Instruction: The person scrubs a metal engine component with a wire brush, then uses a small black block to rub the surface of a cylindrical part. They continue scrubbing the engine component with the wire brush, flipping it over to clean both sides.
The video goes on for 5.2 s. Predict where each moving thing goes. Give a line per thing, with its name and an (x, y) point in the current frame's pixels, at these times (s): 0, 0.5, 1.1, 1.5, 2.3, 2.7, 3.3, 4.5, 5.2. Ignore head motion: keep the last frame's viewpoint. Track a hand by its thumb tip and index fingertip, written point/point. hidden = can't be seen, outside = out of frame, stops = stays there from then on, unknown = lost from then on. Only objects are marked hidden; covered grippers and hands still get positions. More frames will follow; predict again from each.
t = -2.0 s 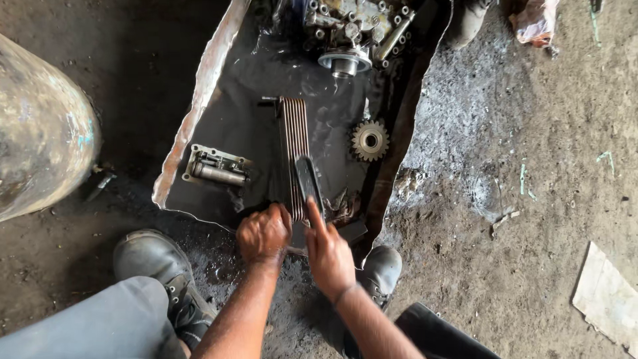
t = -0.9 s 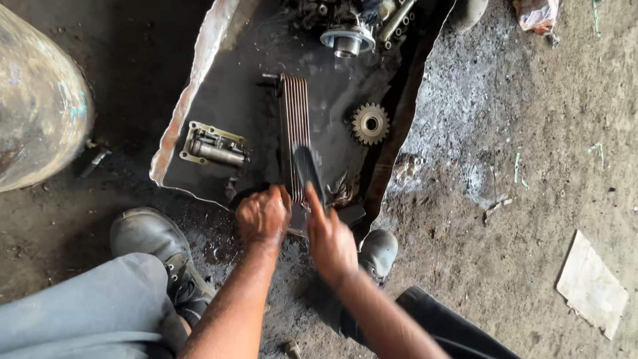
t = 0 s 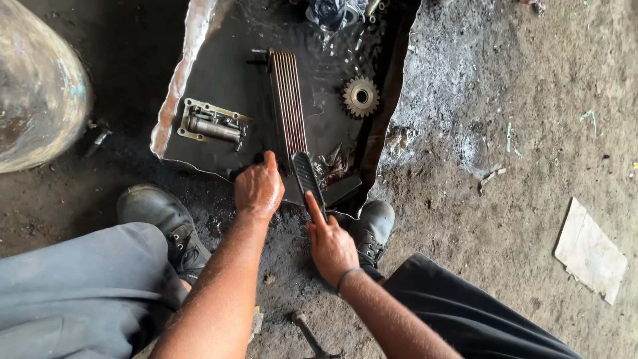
black wire brush: (308, 183) (304, 187) (300, 156) (299, 173) (292, 81) (300, 123) (291, 98) (294, 82) (298, 122)
right hand: (308, 224)/(314, 189) (298, 218)/(306, 184) (296, 195)/(301, 161) (299, 212)/(304, 179) (293, 118)/(296, 83) (300, 164)/(303, 129) (294, 136)/(296, 99) (295, 124)/(301, 89) (295, 157)/(300, 120)

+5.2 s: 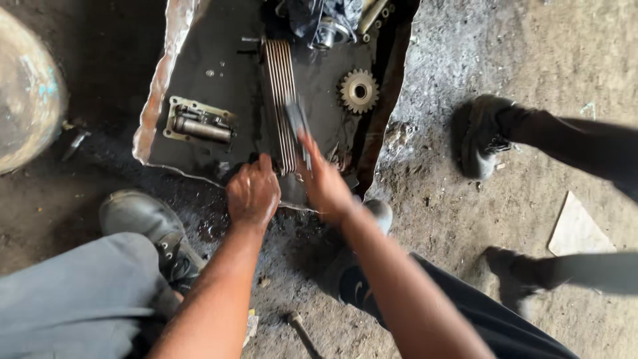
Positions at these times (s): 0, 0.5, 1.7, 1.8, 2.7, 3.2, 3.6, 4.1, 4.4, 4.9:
black wire brush: (298, 127) (293, 92) (303, 175) (303, 181) (302, 193) (294, 80) (301, 135) (298, 141) (288, 47) (281, 44)
left hand: (268, 167)/(265, 165) (265, 168)/(262, 163) (263, 166)/(261, 156) (264, 168)/(262, 158) (262, 169)/(258, 161) (267, 170)/(261, 161) (263, 163)/(260, 157) (262, 162)/(258, 154) (268, 166)/(262, 160) (267, 166)/(262, 160)
right hand: (294, 165)/(300, 124) (294, 133)/(300, 94) (301, 212)/(307, 175) (302, 228)/(310, 191) (302, 233)/(310, 198) (294, 123)/(300, 95) (298, 170)/(305, 139) (298, 183)/(307, 153) (290, 83)/(296, 57) (288, 79)/(295, 47)

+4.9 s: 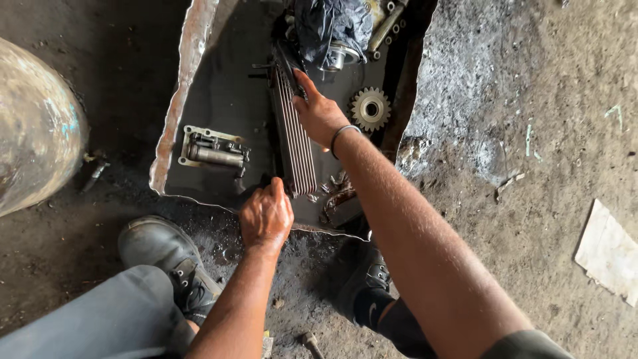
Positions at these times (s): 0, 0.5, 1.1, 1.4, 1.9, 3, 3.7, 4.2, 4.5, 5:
black wire brush: (290, 68) (298, 76) (298, 73) (316, 193) (299, 79) (284, 54) (324, 232) (359, 226) (361, 222) (364, 220)
finned metal engine component (oil cooler): (293, 132) (295, 132) (294, 132) (293, 119) (293, 128) (288, 124) (283, 133) (290, 140) (291, 141) (298, 141)
left hand: (280, 188)/(275, 183) (281, 188)/(276, 177) (282, 192)/(276, 180) (278, 187)/(274, 182) (279, 188)/(275, 181) (276, 184)/(270, 173) (267, 198)/(264, 193) (278, 198)/(277, 196) (268, 198)/(266, 190) (291, 205)/(296, 195)
right hand: (298, 102)/(304, 70) (300, 121)/(309, 83) (304, 114)/(310, 77) (321, 232)/(325, 195) (300, 123)/(306, 85) (291, 86)/(295, 54) (324, 265)/(333, 231) (357, 250)/(357, 226) (360, 249)/(357, 224) (362, 244)/(361, 222)

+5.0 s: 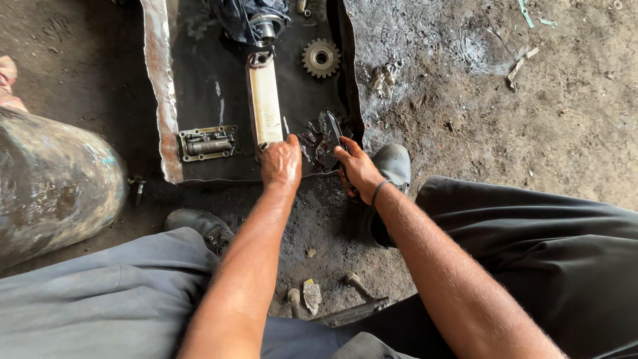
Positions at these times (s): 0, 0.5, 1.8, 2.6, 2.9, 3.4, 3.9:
black wire brush: (334, 133) (343, 122) (299, 121) (287, 84) (298, 132) (296, 115) (288, 78)
finned metal engine component (oil cooler): (264, 102) (271, 106) (288, 98) (287, 99) (288, 93) (289, 98) (292, 106)
left hand: (285, 153)/(285, 144) (310, 158)/(309, 147) (306, 156)/(290, 162) (299, 151)/(291, 154) (299, 150)/(291, 152) (301, 152)/(292, 155) (302, 154)/(294, 157)
right hand: (336, 149)/(339, 139) (349, 136)/(348, 128) (306, 150)/(305, 123) (295, 115)/(294, 86) (307, 163)/(306, 134) (302, 147)/(302, 117) (296, 106)/(297, 80)

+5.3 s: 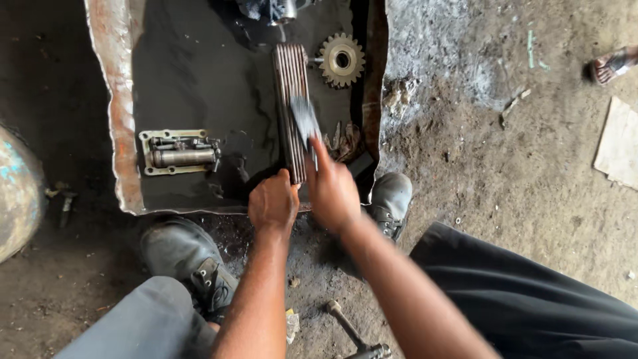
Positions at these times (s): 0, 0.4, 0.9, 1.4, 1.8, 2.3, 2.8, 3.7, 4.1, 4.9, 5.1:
black wire brush: (307, 127) (312, 154) (304, 107) (298, 77) (299, 84) (310, 162) (318, 186) (314, 117) (316, 114) (310, 67) (325, 163)
right hand: (305, 159)/(313, 132) (315, 195)/(322, 163) (309, 140)/(315, 108) (305, 110)/(307, 79) (306, 120)/(307, 79) (316, 200)/(323, 168) (324, 223)/(330, 189) (315, 149)/(322, 120) (316, 144)/(322, 118) (311, 101)/(318, 72) (329, 196)/(335, 166)

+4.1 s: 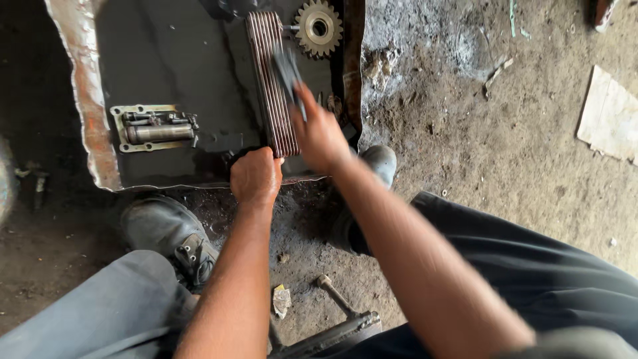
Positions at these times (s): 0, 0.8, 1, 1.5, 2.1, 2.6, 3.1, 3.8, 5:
black wire brush: (291, 78) (283, 29) (304, 130) (293, 83) (296, 96) (289, 61) (277, 22) (291, 82) (304, 105)
left hand: (282, 158)/(269, 163) (285, 156)/(274, 161) (284, 155)/(274, 162) (284, 153)/(273, 158) (287, 153)/(277, 159) stops
right hand: (293, 110)/(298, 82) (286, 65)/(292, 34) (310, 164)/(315, 133) (297, 117)/(302, 84) (303, 133)/(306, 101) (294, 98)/(296, 64) (289, 63)/(293, 23) (304, 125)/(303, 81) (311, 138)/(315, 107)

